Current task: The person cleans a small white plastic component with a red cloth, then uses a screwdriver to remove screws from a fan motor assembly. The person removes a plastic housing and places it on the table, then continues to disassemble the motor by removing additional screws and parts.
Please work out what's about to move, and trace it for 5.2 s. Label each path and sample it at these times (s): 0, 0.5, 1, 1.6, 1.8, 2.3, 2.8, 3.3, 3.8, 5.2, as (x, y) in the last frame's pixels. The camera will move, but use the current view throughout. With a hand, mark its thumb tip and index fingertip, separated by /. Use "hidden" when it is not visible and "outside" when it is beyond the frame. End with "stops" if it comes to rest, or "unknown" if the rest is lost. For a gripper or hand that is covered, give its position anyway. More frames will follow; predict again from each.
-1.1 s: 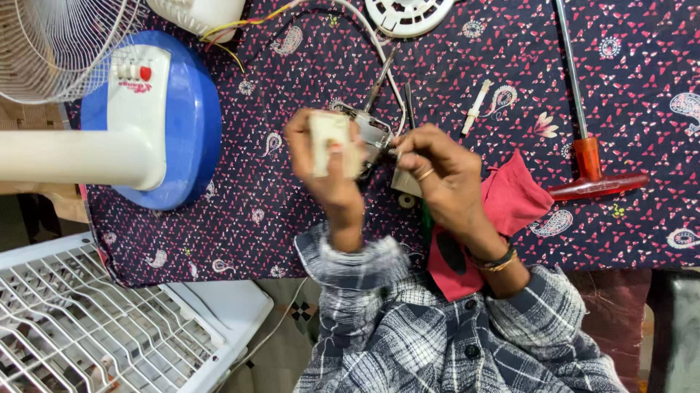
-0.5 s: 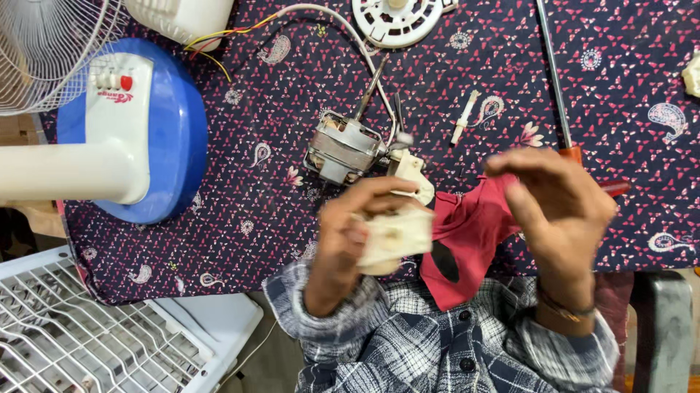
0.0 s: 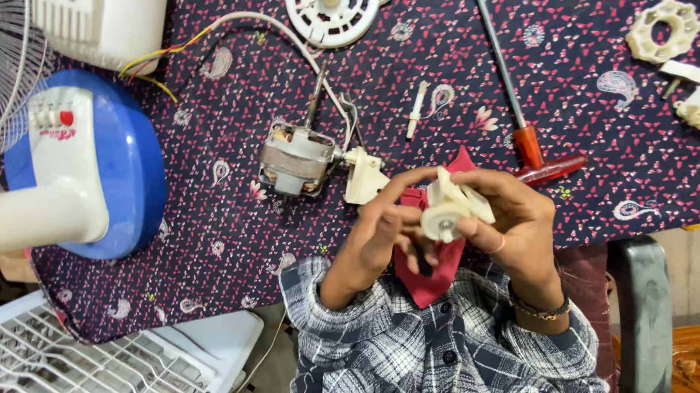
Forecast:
white plastic gearbox housing: (454, 209) (456, 189) (491, 112) (459, 84) stops
metal fan motor with plastic bracket: (296, 159) (296, 159) (296, 159) (289, 165) (258, 169) (257, 183) (275, 186) (270, 182) (271, 178) (263, 182)
red cloth: (434, 246) (434, 246) (434, 246) (419, 248) (444, 217) (482, 177) stops
left hand: (398, 216)/(433, 169) (470, 221)/(447, 149) (377, 195)/(346, 157) (323, 181)/(247, 146) (266, 173)/(239, 153) (270, 196)/(226, 177) (299, 201)/(231, 176) (285, 193)/(240, 168) (288, 187)/(240, 165) (258, 194)/(245, 170)
right hand: (457, 224)/(459, 177) (491, 172)/(449, 174) (475, 117)/(498, 90) (432, 238)/(428, 200) (465, 201)/(476, 177) (392, 202)/(395, 160) (364, 193)/(359, 163) (361, 203)/(360, 182) (363, 199)/(365, 177) (364, 207)/(373, 181)

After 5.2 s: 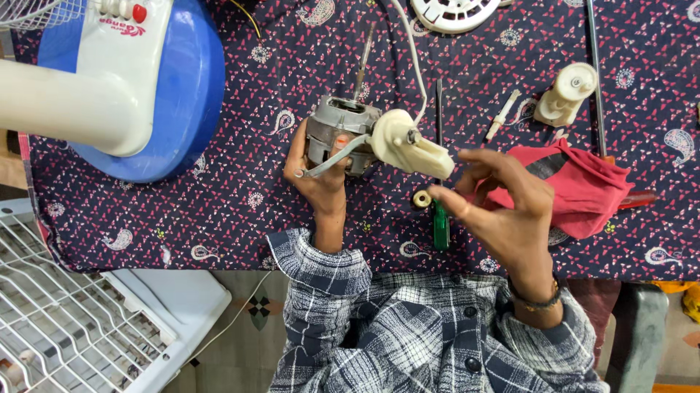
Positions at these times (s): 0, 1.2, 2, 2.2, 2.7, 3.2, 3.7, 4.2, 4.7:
metal fan motor with plastic bracket: (342, 134) (364, 135) (366, 135) (372, 135) (379, 139) (381, 138) (382, 138) (368, 126) (321, 134)
left hand: (345, 143)/(320, 117) (393, 146)/(330, 111) (365, 178)/(325, 124) (371, 184)/(328, 124) (372, 189)/(331, 129) (358, 190)/(337, 125) (398, 178)/(347, 109) (402, 142)/(349, 94) (306, 145)/(311, 114)
right hand: (454, 184)/(471, 161) (389, 201)/(384, 179) (403, 178)/(403, 167) (405, 182)/(405, 174) (405, 185)/(405, 177) (408, 185)/(407, 175) (417, 183)/(418, 171) (410, 183)/(410, 175) (390, 174)/(392, 157)

